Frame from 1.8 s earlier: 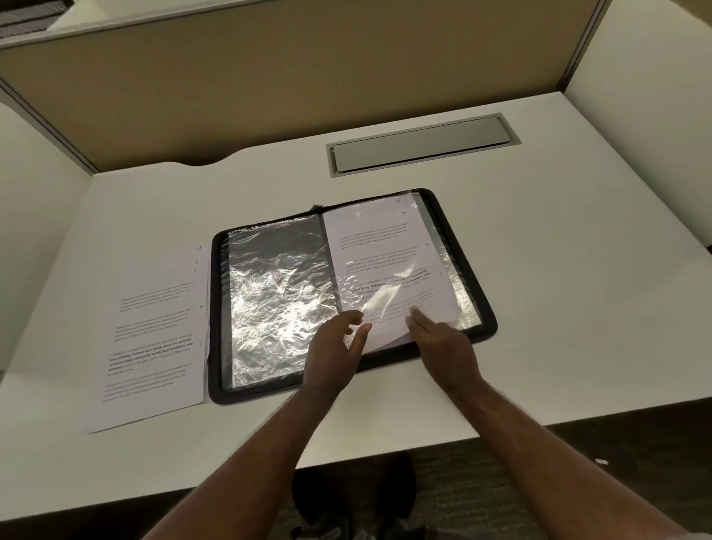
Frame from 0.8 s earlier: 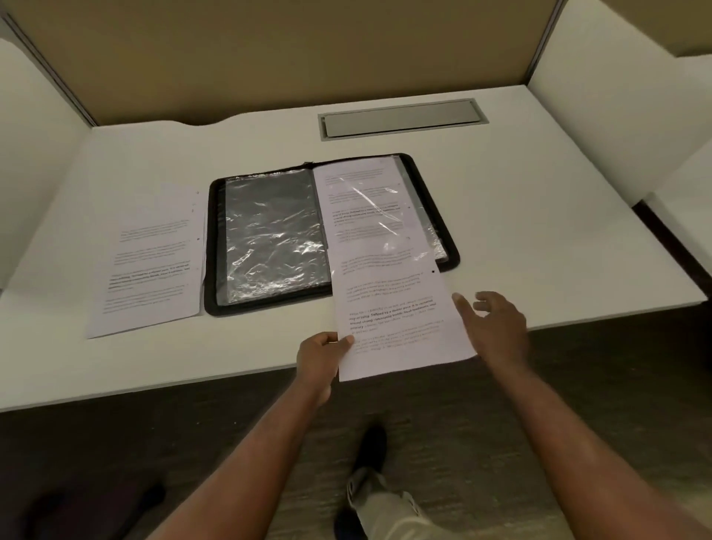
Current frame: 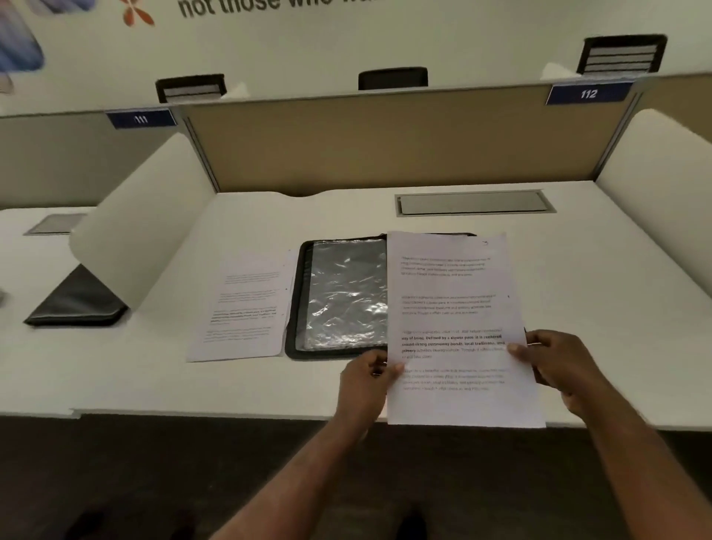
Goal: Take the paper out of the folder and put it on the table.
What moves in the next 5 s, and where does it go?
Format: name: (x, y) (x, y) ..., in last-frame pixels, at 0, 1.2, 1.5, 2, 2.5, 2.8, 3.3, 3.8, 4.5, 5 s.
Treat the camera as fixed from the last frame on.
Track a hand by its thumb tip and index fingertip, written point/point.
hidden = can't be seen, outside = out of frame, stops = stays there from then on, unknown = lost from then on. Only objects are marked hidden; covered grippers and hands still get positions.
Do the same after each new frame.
printed paper sheet: (456, 325) (247, 324) (245, 323) stops
clear plastic sleeve: (444, 288) (444, 288) (444, 288) (444, 288) (441, 289) (404, 268) (351, 294) stops
left hand: (396, 360)/(394, 359) (196, 334)/(198, 335) (202, 342)/(187, 334) (283, 315)/(277, 297) (377, 300)/(372, 289) (390, 276)/(389, 275) (319, 307)/(311, 302) (348, 293)/(345, 274) (437, 319)/(435, 299) (428, 298)/(426, 301)
right hand: (503, 345)/(506, 340) (278, 317)/(286, 323) (278, 317)/(293, 321) (419, 324)/(452, 312) (446, 315)/(469, 298) (395, 306)/(390, 284) (402, 297)/(424, 278) (441, 322)/(478, 303) (460, 278)/(477, 278) (453, 301)/(466, 297)

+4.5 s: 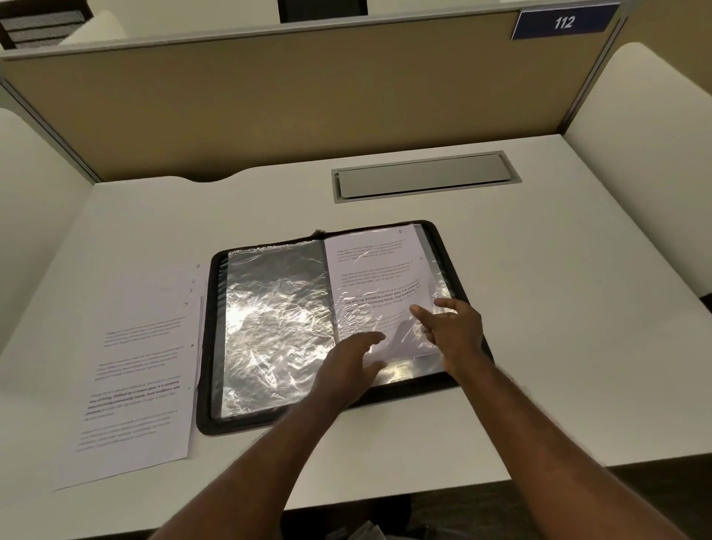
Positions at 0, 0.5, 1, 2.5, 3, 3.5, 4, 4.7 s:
printed paper sheet: (384, 287) (384, 287) (388, 292) (407, 390) (426, 462) (410, 473) (263, 364) (141, 406)
left hand: (386, 363)/(382, 334) (373, 337)/(371, 339) (380, 355)/(376, 346) (369, 477)/(368, 476) outside outside (197, 457)/(201, 450) (57, 483)/(62, 482)
right hand: (411, 308)/(433, 301) (403, 348)/(420, 338) (371, 386)/(380, 333) (472, 443)/(483, 442) outside/(499, 524) outside (322, 406)/(318, 415) (190, 424)/(204, 426)

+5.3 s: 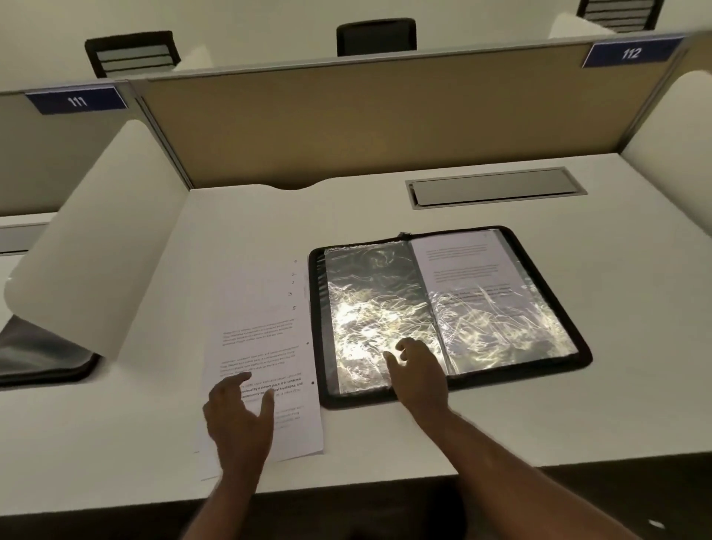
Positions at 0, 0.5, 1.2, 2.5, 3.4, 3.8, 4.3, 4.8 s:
printed paper sheet: (484, 287) (484, 287) (484, 287) (484, 287) (484, 287) (484, 287) (482, 283) (490, 303)
clear plastic sleeve: (492, 297) (492, 297) (418, 281) (383, 313) stops
left hand: (279, 395)/(257, 377) (424, 358)/(417, 329) (414, 313)/(411, 308) (464, 351)/(469, 335) (495, 360)/(488, 332) (478, 329)/(478, 332) (498, 335)/(483, 335) (473, 364)/(464, 375)
right hand: (393, 356)/(406, 352) (497, 351)/(549, 341) (431, 348)/(428, 317) (515, 329)/(540, 318) (505, 315)/(522, 292) (491, 339)/(492, 335) (478, 368)/(481, 320) (496, 368)/(487, 351)

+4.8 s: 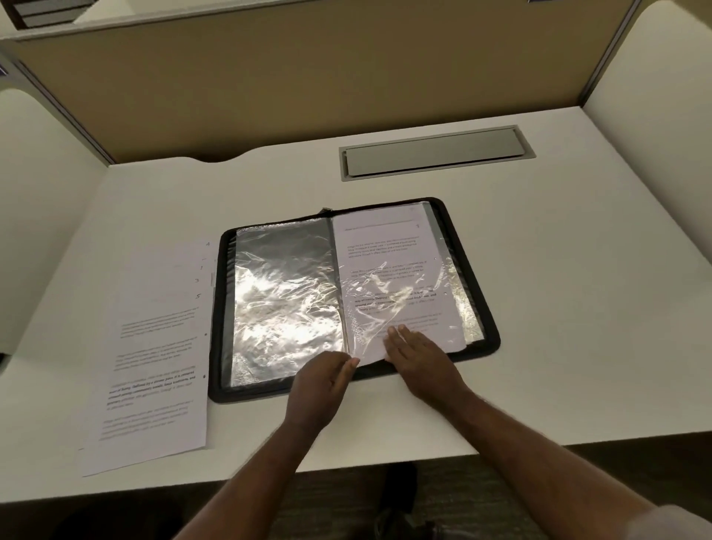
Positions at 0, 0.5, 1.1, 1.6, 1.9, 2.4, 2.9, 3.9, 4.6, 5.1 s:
printed paper sheet: (398, 287) (400, 320) (409, 397) (429, 465) (435, 468) (341, 369) (213, 360) (146, 400) stops
clear plastic sleeve: (400, 276) (400, 276) (400, 276) (400, 276) (400, 276) (400, 276) (400, 276) (400, 276) (400, 276) (342, 274)
left hand: (352, 359)/(351, 369) (350, 407)/(354, 413) (376, 454)/(374, 448) outside/(379, 524) outside/(374, 529) (277, 441)/(277, 430) (152, 418)/(154, 411) (92, 433)/(62, 413) (310, 369)/(300, 326) (327, 304)/(312, 292)
right hand: (396, 357)/(390, 339) (411, 399)/(400, 384) (451, 415)/(475, 386) (485, 497)/(492, 485) (496, 519)/(498, 504) (394, 393)/(395, 392) (267, 358)/(272, 371) (224, 368)/(245, 355) (406, 337)/(445, 319) (331, 346)/(311, 321)

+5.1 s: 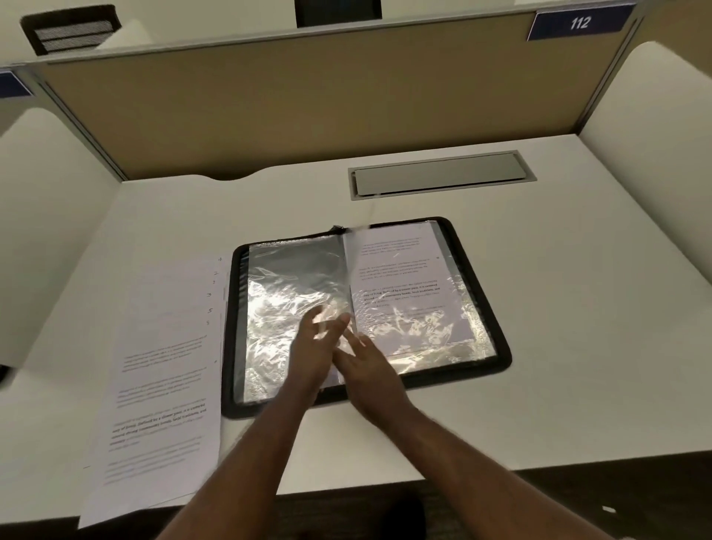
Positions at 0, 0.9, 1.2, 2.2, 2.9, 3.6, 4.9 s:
printed paper sheet: (406, 284) (406, 284) (406, 284) (407, 301) (423, 355) (418, 465) (160, 443)
clear plastic sleeve: (356, 289) (297, 314) stops
left hand: (345, 319)/(328, 307) (356, 349)/(351, 325) (402, 369)/(389, 327) (375, 368)/(370, 357) (372, 418)/(385, 424) (355, 536)/(357, 526) (99, 497)/(65, 495)
right hand: (347, 361)/(328, 336) (419, 332)/(436, 308) (412, 317)/(432, 293) (393, 376)/(404, 342) (435, 455)/(428, 432) (469, 531)/(475, 516) (238, 418)/(252, 425)

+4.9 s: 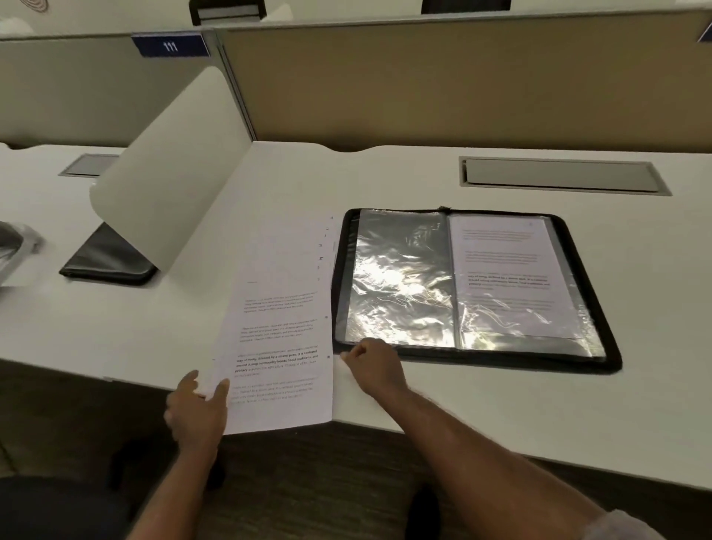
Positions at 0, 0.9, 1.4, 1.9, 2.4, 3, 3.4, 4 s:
clear plastic sleeve: (518, 283) (515, 282) (505, 273) (405, 275) (410, 271) (410, 271) (410, 271) hidden
clear plastic sleeve: hidden hidden hidden (516, 282) (511, 281) (492, 270) (476, 262) (411, 270)
left hand: (227, 382)/(202, 374) (443, 335)/(441, 316) (479, 299)/(483, 290) (372, 317)/(366, 305) (440, 315)/(435, 297) (512, 324)/(498, 279) (480, 278)/(477, 263) (389, 302)/(375, 290)
right hand: (346, 349)/(355, 359) (522, 315)/(547, 302) (513, 300)/(535, 282) (503, 334)/(562, 329) (533, 327)/(567, 310) (530, 308)/(553, 293) (533, 311)/(547, 300) (518, 303)/(526, 295)

